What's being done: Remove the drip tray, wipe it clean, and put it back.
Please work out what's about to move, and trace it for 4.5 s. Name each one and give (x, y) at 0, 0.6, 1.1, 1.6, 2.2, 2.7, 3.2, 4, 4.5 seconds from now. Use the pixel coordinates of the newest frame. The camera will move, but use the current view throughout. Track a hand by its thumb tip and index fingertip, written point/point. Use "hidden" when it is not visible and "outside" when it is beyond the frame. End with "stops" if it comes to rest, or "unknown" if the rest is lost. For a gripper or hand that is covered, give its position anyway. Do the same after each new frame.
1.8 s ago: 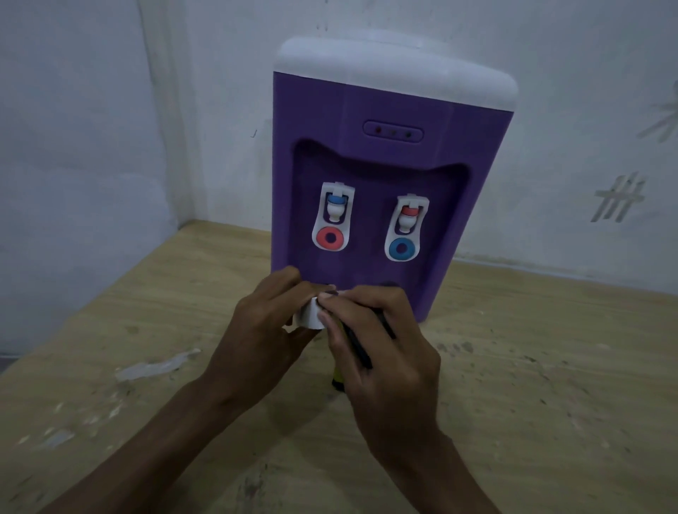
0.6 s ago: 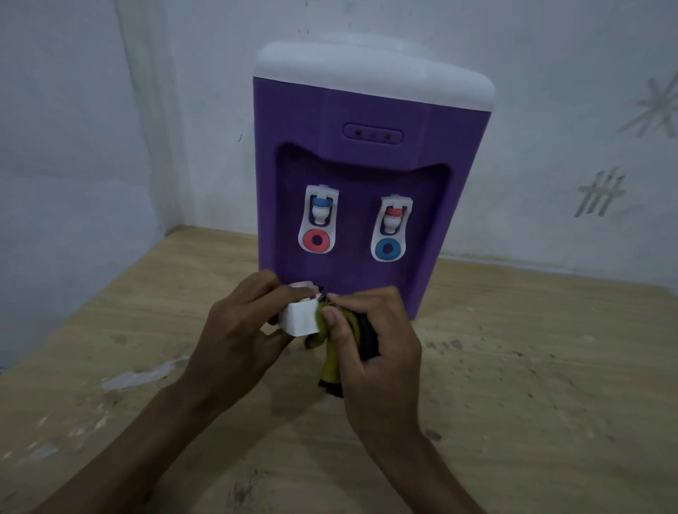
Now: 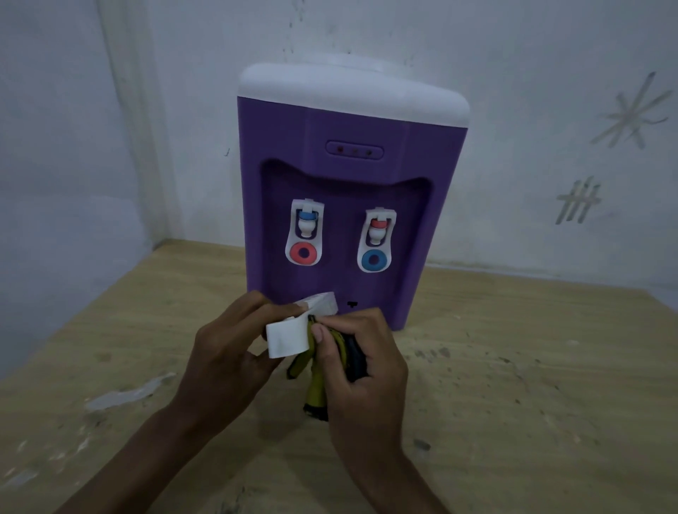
white plastic drip tray: (300, 325) (301, 320) (300, 322) (298, 309) (301, 313) (304, 327) (298, 320) stops
yellow-green cloth with black trim: (326, 360) (329, 358) (333, 353) (330, 360) (344, 356) (346, 355) (339, 350) (348, 346) (358, 342)
left hand: (301, 336)/(296, 306) (292, 336)/(285, 302) (292, 342)/(287, 303) (290, 331)/(277, 294) (292, 332)/(280, 296) (303, 334)/(293, 310) (298, 331)/(285, 302) stops
right hand: (321, 328)/(320, 321) (326, 330)/(325, 325) (328, 325)/(327, 318) (320, 338)/(322, 340) (332, 333)/(330, 325) (340, 320)/(338, 315) (331, 322)/(331, 315) (343, 318)/(346, 308) (356, 318)/(355, 311)

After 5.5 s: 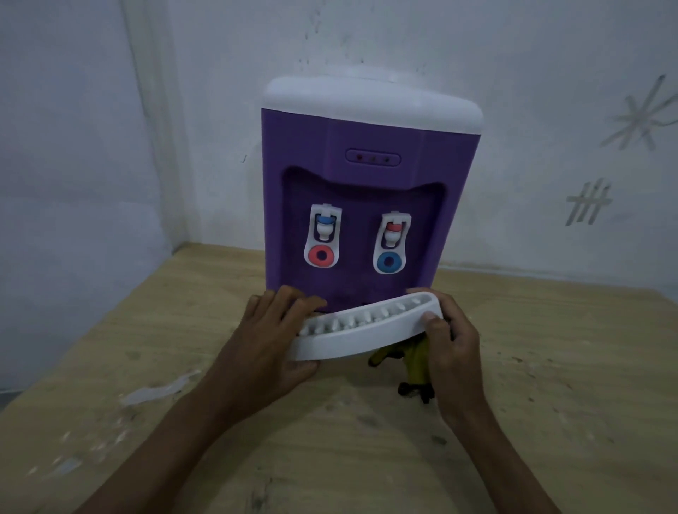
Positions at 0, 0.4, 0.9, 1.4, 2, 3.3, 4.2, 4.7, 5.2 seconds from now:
white plastic drip tray: (363, 330) (371, 329) (373, 316) (364, 311) (366, 315) (356, 319) (385, 327) stops
yellow-green cloth with black trim: (411, 364) (416, 363) (412, 359) (406, 365) (396, 365) (379, 353) (375, 327) (332, 334) (317, 341)
left hand: (322, 363)/(321, 306) (327, 345)/(326, 327) (318, 329)/(311, 306) (307, 318)/(300, 299) (302, 325)/(301, 302) (303, 321)/(306, 314) (350, 309)/(358, 319) (308, 269)/(320, 274) (290, 266)/(304, 268)
right hand: (428, 311)/(408, 295) (430, 311)/(416, 315) (427, 305)/(411, 316) (417, 304)/(403, 313) (387, 330)/(403, 301) (377, 325)/(382, 304) (404, 288)/(380, 292) (370, 307)/(362, 305) (354, 334)/(337, 345)

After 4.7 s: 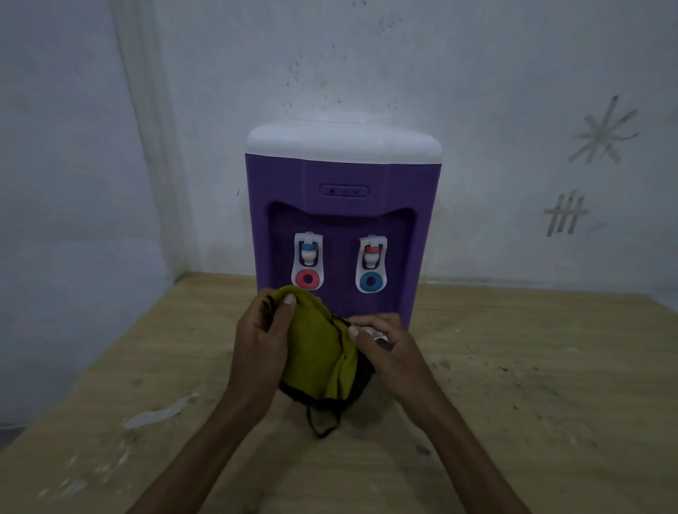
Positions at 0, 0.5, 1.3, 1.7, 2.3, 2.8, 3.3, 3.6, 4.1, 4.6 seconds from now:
yellow-green cloth with black trim: (316, 352) (302, 359) (326, 318) (308, 344) (301, 342) (301, 309) (332, 361) (329, 376) (335, 378) (309, 338)
left hand: (291, 293)/(302, 296) (275, 291)/(289, 291) (238, 280)/(253, 284) (241, 276)/(245, 295) (219, 272)/(227, 292) (196, 268)/(207, 274) (277, 293)/(288, 300) (330, 313)/(331, 351) (349, 349)/(353, 330) (296, 314)/(316, 307)
right hand: (351, 325)/(344, 323) (336, 351)/(321, 362) (421, 302)/(420, 297) (369, 338)/(378, 355) (404, 335)/(392, 334) (420, 306)/(423, 315) (384, 302)/(390, 296) (347, 320)/(346, 311) (382, 298)/(362, 292) (350, 325)/(344, 318)

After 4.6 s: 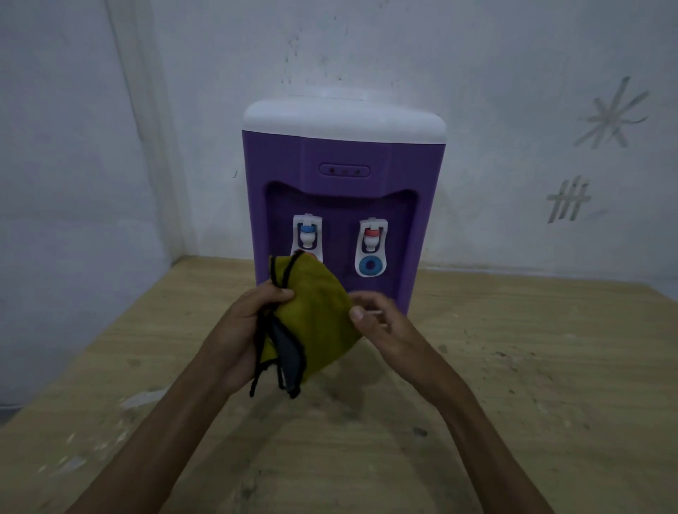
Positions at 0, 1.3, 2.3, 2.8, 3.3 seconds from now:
yellow-green cloth with black trim: (307, 320) (330, 344) (460, 340) (444, 308) (451, 323)
left hand: (294, 296)/(314, 288) (315, 305)/(328, 295) (439, 313)/(450, 308) (449, 275)/(450, 272) (452, 279)/(455, 271)
right hand: (349, 307)/(343, 301) (375, 283)/(374, 282) (457, 329)/(467, 320) (462, 292)/(461, 277) (460, 296)/(455, 282)

